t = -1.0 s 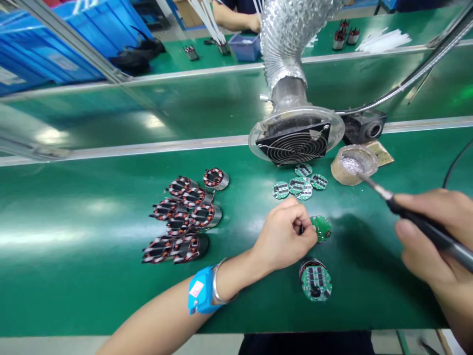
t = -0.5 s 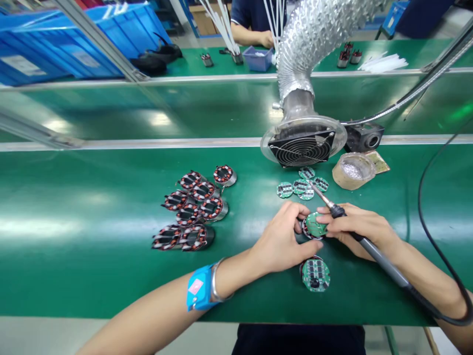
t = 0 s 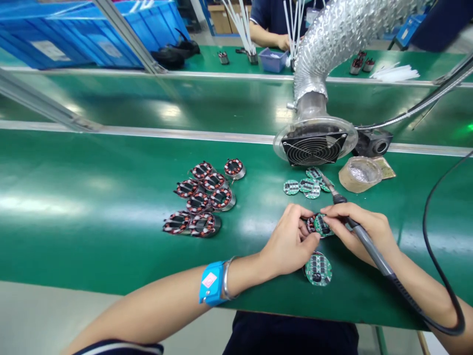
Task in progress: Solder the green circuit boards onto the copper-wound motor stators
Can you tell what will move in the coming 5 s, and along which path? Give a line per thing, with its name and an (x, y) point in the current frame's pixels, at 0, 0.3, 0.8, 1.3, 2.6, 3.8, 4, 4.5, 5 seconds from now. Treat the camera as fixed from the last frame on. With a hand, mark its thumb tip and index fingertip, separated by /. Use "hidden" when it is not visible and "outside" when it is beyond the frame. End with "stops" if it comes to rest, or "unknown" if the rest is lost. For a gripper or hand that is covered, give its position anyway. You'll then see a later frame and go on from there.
soldering iron: (358, 231) (358, 235) (359, 237) (359, 231) (340, 246) (342, 250) (334, 246) (338, 245) (338, 245)
left hand: (318, 236)/(313, 221) (316, 236)/(313, 220) (317, 235)/(315, 222) (320, 244)/(322, 220) (325, 241)/(328, 214) (321, 245)/(319, 215) (324, 245)/(318, 213) (308, 220)/(313, 218) (309, 217)/(306, 225)
right hand: (328, 222)/(326, 217) (334, 233)/(326, 221) (333, 236)/(325, 224) (327, 241)/(328, 219) (326, 242)/(323, 221) (323, 240)/(326, 223) (329, 237)/(328, 215) (318, 240)/(321, 215) (318, 239)/(322, 216)

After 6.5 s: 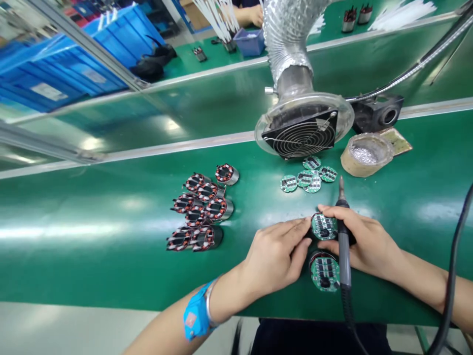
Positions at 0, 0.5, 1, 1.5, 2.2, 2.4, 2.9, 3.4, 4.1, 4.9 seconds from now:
soldering iron: (344, 245) (347, 241) (374, 223) (395, 230) (396, 236) (412, 255) (358, 275) (424, 285) (417, 257) hidden
round green circuit board: (324, 226) (327, 227) (339, 236) (341, 245) (345, 257) hidden hidden hidden hidden hidden
copper-wound motor stator: (321, 228) (325, 230) (342, 242) (333, 242) (353, 267) (335, 238) (383, 282) (336, 252) (335, 264) hidden
motor stator topped with green circuit board: (324, 271) (324, 271) (324, 271) (324, 271) (324, 271) (324, 271) (324, 271) (324, 271) (344, 295) (226, 159)
left hand: (308, 241)/(316, 220) (312, 234)/(317, 219) (323, 250)/(328, 205) (301, 208)/(315, 205) (318, 248)/(333, 226) (305, 208)/(318, 203) (324, 223)/(333, 216) (304, 231)/(314, 204) (345, 317)/(341, 266) (219, 152)/(237, 155)
right hand: (324, 242)/(323, 211) (327, 238)/(322, 211) (344, 229)/(342, 197) (359, 220)/(360, 205) (361, 219)/(361, 205) (366, 233)/(378, 218) (339, 268)/(333, 261) (366, 253)/(377, 257) (374, 226)/(385, 220) unknown

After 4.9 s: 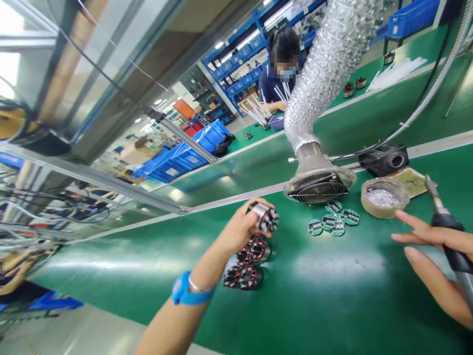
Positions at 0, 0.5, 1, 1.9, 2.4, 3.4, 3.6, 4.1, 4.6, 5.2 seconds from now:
soldering iron: hidden hidden hidden (373, 305) (375, 306) (375, 309) (377, 308) (391, 304) (418, 310) (392, 308)
motor stator topped with green circuit board: (265, 217) (278, 167) (250, 196) stops
copper-wound motor stator: (265, 221) (265, 221) (304, 255) (345, 284) (347, 285) (350, 286) (352, 287) (356, 289) (351, 290) (348, 286)
round green circuit board: (315, 228) (315, 228) (315, 228) (315, 228) (315, 228) (315, 228) (315, 228) (316, 246) (363, 284) (356, 288)
left hand: (261, 211)/(272, 208) (286, 176)/(273, 169) (304, 270)/(309, 239) (346, 303)/(334, 302) (314, 287)/(307, 292) (290, 254)/(283, 268) (297, 238)/(300, 237) (314, 250)/(314, 252) (330, 269)/(339, 269) (353, 299)/(350, 295)

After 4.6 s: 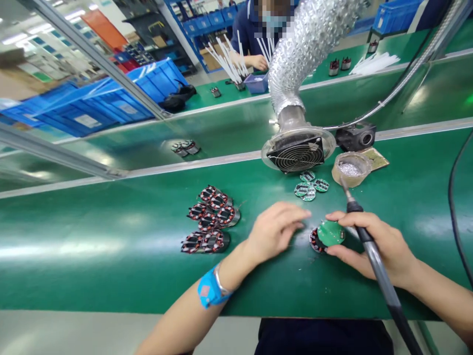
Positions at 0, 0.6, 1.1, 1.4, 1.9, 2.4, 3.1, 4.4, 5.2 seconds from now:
soldering iron: (369, 246) (349, 248) (355, 246) (387, 250) (382, 303) (373, 304) (367, 303) (363, 260) (359, 263)
copper-wound motor stator: (319, 240) (315, 238) (310, 239) (307, 239) (305, 238) hidden hidden hidden hidden
round green circuit board: (330, 233) (323, 238) (320, 237) (325, 238) (324, 238) stops
left hand: (301, 226)/(310, 224) (319, 247)/(316, 245) (320, 244)/(314, 245) (315, 246)/(315, 248) (313, 245)/(313, 248) (314, 244)/(314, 248) (314, 242)/(313, 246) (316, 260)/(317, 257) (315, 246)/(317, 250)
right hand: (332, 250)/(336, 228) (324, 255)/(323, 231) (332, 241)/(324, 233) (355, 239)/(339, 226) (368, 288)/(345, 280) (363, 286)/(339, 279) (359, 290)/(345, 288) (336, 250)/(333, 246) (341, 247)/(328, 249)

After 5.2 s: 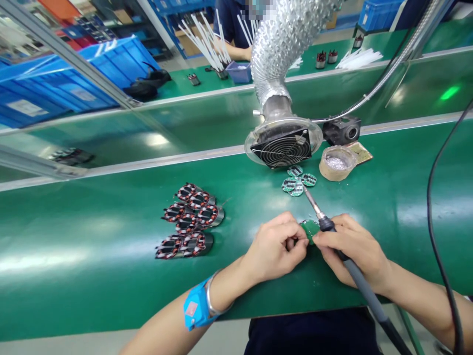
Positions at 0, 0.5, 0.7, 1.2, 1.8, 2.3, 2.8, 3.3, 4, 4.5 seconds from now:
soldering iron: (345, 256) (387, 288) (380, 287) (376, 292) (376, 256) (343, 244) (343, 243) (342, 242) (334, 240) (372, 261)
left hand: (302, 241)/(305, 245) (307, 241)/(309, 244) (307, 241)/(309, 244) (307, 240)/(309, 242) (306, 240)/(308, 243) (299, 238)/(303, 241) (303, 255)/(309, 253) (314, 238)/(308, 241) (301, 232)/(298, 236) (300, 234)/(299, 237)
right hand: (328, 241)/(315, 244) (373, 277)/(353, 270) (364, 277)/(344, 270) (363, 279)/(343, 277) (349, 245)/(340, 234) (319, 239)/(314, 232) (319, 240)/(313, 230) (320, 239)/(312, 226) (320, 231)/(302, 222) (354, 256)/(335, 246)

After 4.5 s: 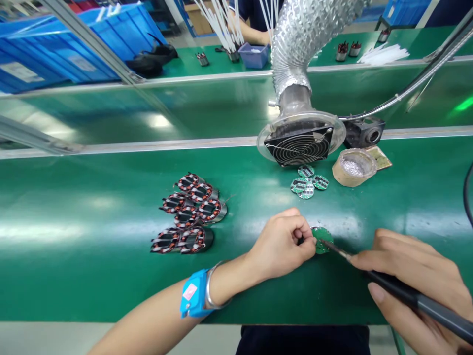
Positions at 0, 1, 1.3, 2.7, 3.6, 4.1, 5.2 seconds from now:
soldering iron: (403, 292) (418, 220) (379, 250) (354, 257) (357, 247) (346, 257) (341, 267)
copper-wound motor stator: hidden hidden (306, 240) (310, 241) (320, 247) (316, 250) (315, 246)
left hand: (310, 242)/(309, 246) (309, 240)/(307, 246) (315, 253)/(309, 238) (312, 250)/(309, 243) (332, 269)/(329, 245) (323, 260)/(327, 236) (311, 245)/(302, 241)
right hand: (377, 280)/(357, 268) (386, 209)/(381, 193) (345, 241)/(343, 238) (331, 251)/(319, 243) (323, 269)/(324, 231) (323, 258)/(324, 233) (320, 258)/(320, 228)

